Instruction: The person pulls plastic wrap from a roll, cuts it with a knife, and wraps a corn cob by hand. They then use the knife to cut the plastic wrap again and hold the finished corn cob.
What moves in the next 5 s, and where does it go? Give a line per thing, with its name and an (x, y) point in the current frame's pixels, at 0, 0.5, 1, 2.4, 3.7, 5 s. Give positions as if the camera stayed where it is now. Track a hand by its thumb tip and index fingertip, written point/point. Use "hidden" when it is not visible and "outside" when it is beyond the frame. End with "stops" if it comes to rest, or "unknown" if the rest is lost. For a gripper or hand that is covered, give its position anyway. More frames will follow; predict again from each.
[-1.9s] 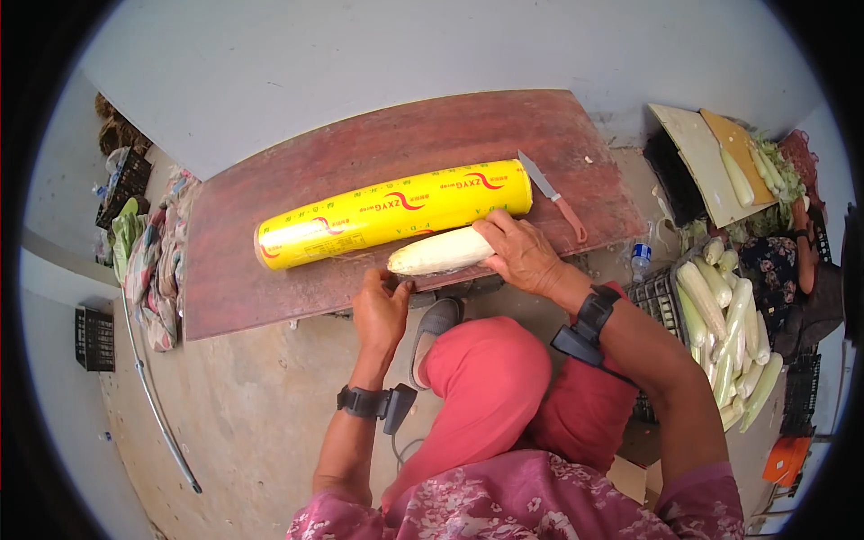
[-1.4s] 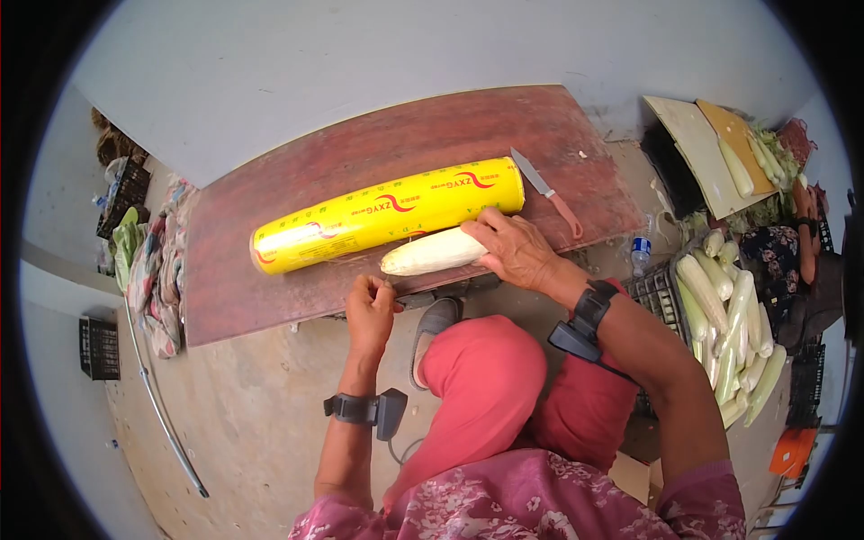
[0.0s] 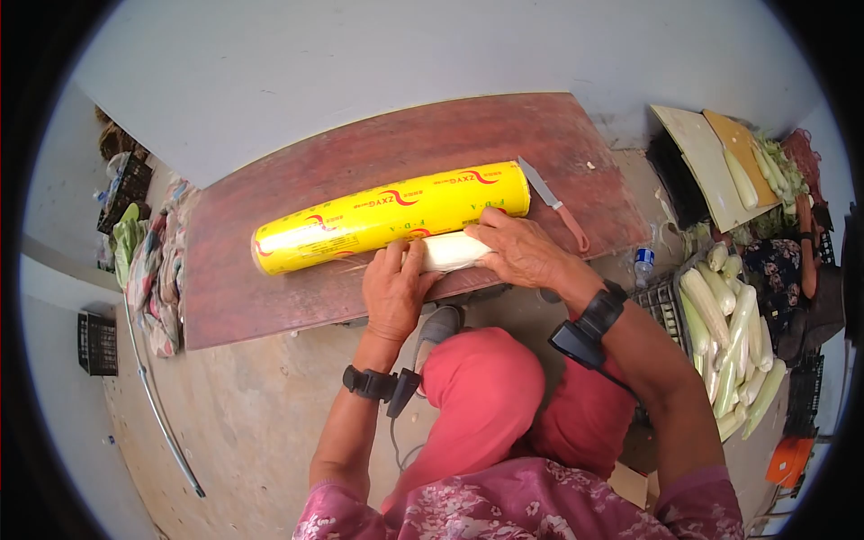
left hand: (436, 277)/(420, 241) (441, 275)/(421, 241) (438, 270)/(422, 241) (449, 300)/(460, 283) (459, 262)/(444, 221) (453, 266)/(446, 224)
right hand: (487, 258)/(472, 232) (487, 254)/(474, 231) (512, 212)/(516, 209) (467, 239)/(460, 238) (483, 227)/(476, 219) (495, 216)/(500, 213)

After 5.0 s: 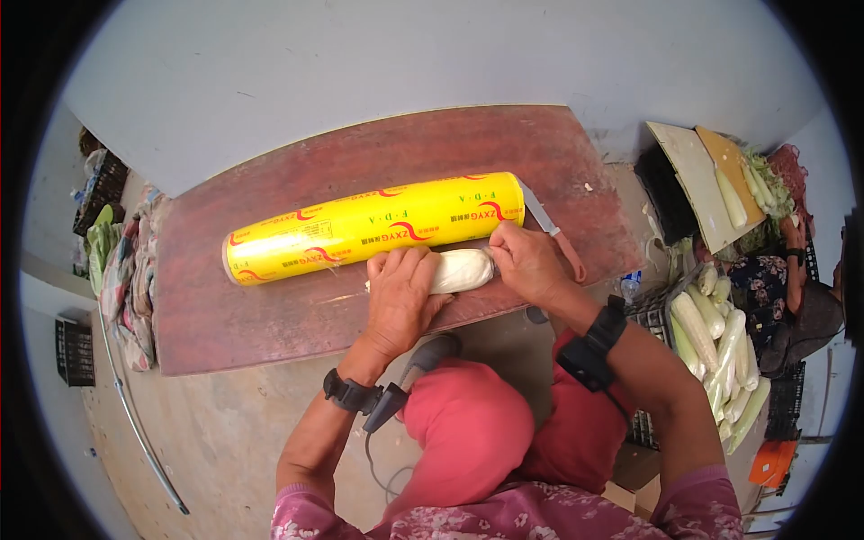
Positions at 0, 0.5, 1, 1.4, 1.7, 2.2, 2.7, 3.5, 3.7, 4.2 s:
left hand: (446, 301)/(441, 258) (450, 296)/(438, 252) (447, 293)/(438, 253) (403, 292)/(394, 263) (320, 280)/(313, 277) (379, 269)/(373, 274) (376, 259)/(372, 270) (375, 257)/(372, 267) (373, 257)/(366, 268) (371, 262)/(363, 277)
right hand: (493, 247)/(498, 244) (529, 252)/(526, 245) (469, 292)/(453, 247) (469, 291)/(450, 247) (470, 290)/(449, 247) (474, 287)/(451, 248) (470, 278)/(437, 256) (442, 269)/(413, 253) stops

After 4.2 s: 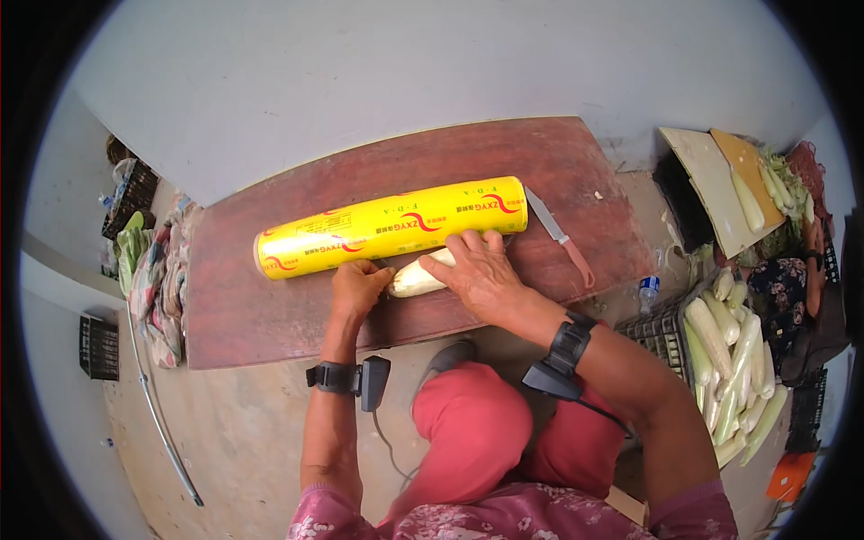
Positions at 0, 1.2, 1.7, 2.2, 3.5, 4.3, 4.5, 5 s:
pale corn cob: (437, 269) (438, 269) (439, 261) (439, 254) (446, 253) (454, 247) (454, 246) (446, 258)
left hand: (389, 268)/(382, 282) (435, 302)/(425, 264) (439, 286)/(423, 250) (444, 277)/(422, 241) (426, 285)/(404, 256) (457, 274)/(439, 229) (456, 270)/(439, 230) (453, 284)/(442, 245)
right hand: (452, 278)/(426, 261) (451, 274)/(430, 259) (474, 270)/(458, 241) (472, 253)/(460, 237) (472, 250)/(458, 233) (485, 253)/(476, 228) (486, 255)/(479, 227) (488, 273)/(492, 246)

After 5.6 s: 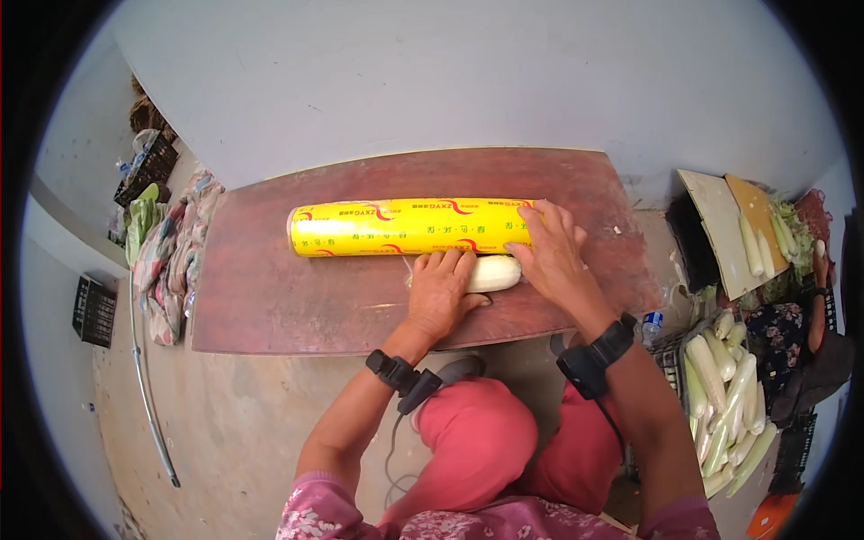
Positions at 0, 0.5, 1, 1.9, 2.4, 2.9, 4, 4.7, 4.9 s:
pale corn cob: (468, 274) (469, 267) stops
yellow plastic wrap roll: (419, 227) (418, 217) (422, 214) stops
left hand: (484, 300)/(474, 258) (484, 289)/(470, 253) (485, 286)/(471, 251) (412, 294)/(393, 273) (477, 291)/(471, 246) (479, 280)/(470, 241) (490, 285)/(475, 244) (483, 285)/(480, 247) (485, 284)/(482, 246)
right hand: (514, 251)/(524, 216) (509, 223)/(518, 189) (500, 290)/(491, 253) (500, 276)/(490, 248) (500, 275)/(489, 245) (502, 259)/(497, 246) (542, 234)/(547, 221) (533, 223)/(541, 214) (544, 223)/(553, 216)

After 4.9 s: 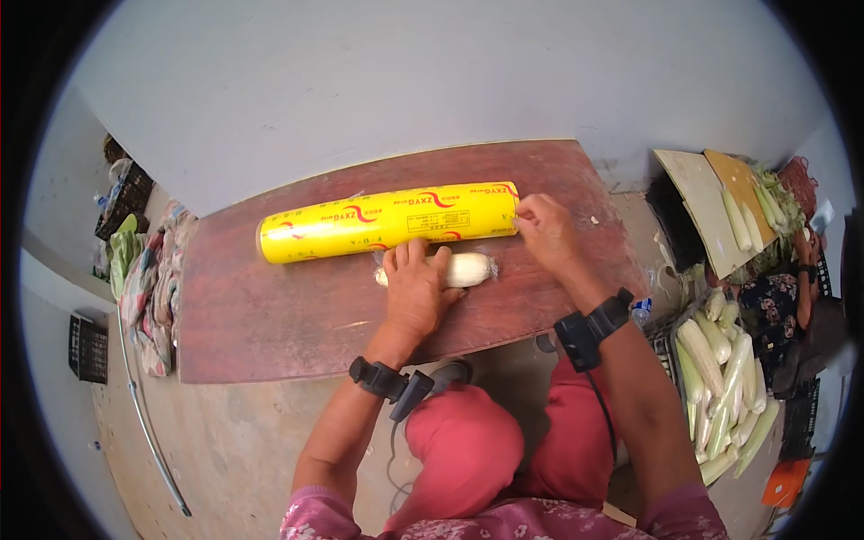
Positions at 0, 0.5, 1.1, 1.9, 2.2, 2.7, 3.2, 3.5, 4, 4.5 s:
pale corn cob: (436, 271) (433, 270) (431, 273) (430, 278) (431, 279) (431, 278) (431, 278) (429, 280) (423, 308) (420, 301)
yellow plastic wrap roll: (389, 220) (385, 237) stops
knife with pink handle: (559, 266) (559, 267) (482, 237) (449, 240) (446, 237) (445, 245) (456, 247) (511, 253) (587, 270) (582, 267)
left hand: (457, 291)/(449, 253) (465, 292)/(444, 251) (464, 288)/(441, 254) (455, 297)/(439, 262) (454, 298)/(439, 264) (452, 297)/(439, 264) (448, 300)/(439, 267) (442, 303)/(435, 272) (432, 331)/(428, 297) (434, 322)/(422, 290)
right hand: (513, 222)/(522, 214) (558, 275)/(575, 278) (493, 237)/(485, 235) (456, 241)/(457, 231) (455, 243)/(455, 234) (454, 247)/(451, 244) (464, 249)/(458, 248) (520, 257)/(518, 257) (596, 277)/(596, 270) (531, 318)/(529, 294)

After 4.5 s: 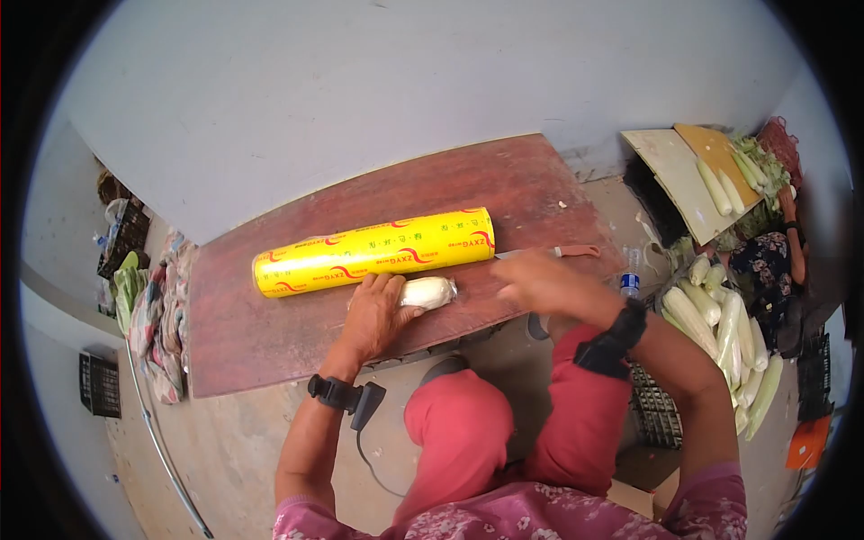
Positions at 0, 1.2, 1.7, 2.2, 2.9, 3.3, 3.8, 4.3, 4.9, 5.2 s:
pale corn cob: (402, 294) (407, 337) (443, 308) (498, 296) (518, 295) (508, 295) (554, 326) (541, 295) (495, 268) (536, 286)
left hand: (416, 312)/(404, 284) (395, 353)/(392, 316) (435, 357)/(425, 308) (505, 361)/(488, 321) (514, 355)/(513, 332) (496, 373)/(518, 327) (484, 383)/(533, 354) (513, 328)/(537, 321) (471, 291)/(516, 294) (504, 322)/(544, 321)
right hand: (503, 297)/(499, 276) (429, 346)/(435, 319) (487, 273)/(463, 275) (612, 231)/(518, 202) (566, 194)/(543, 204) (647, 211)/(518, 167) (644, 223)/(559, 197) (608, 204)/(538, 185) (620, 220)/(574, 147) (614, 219)/(524, 166)

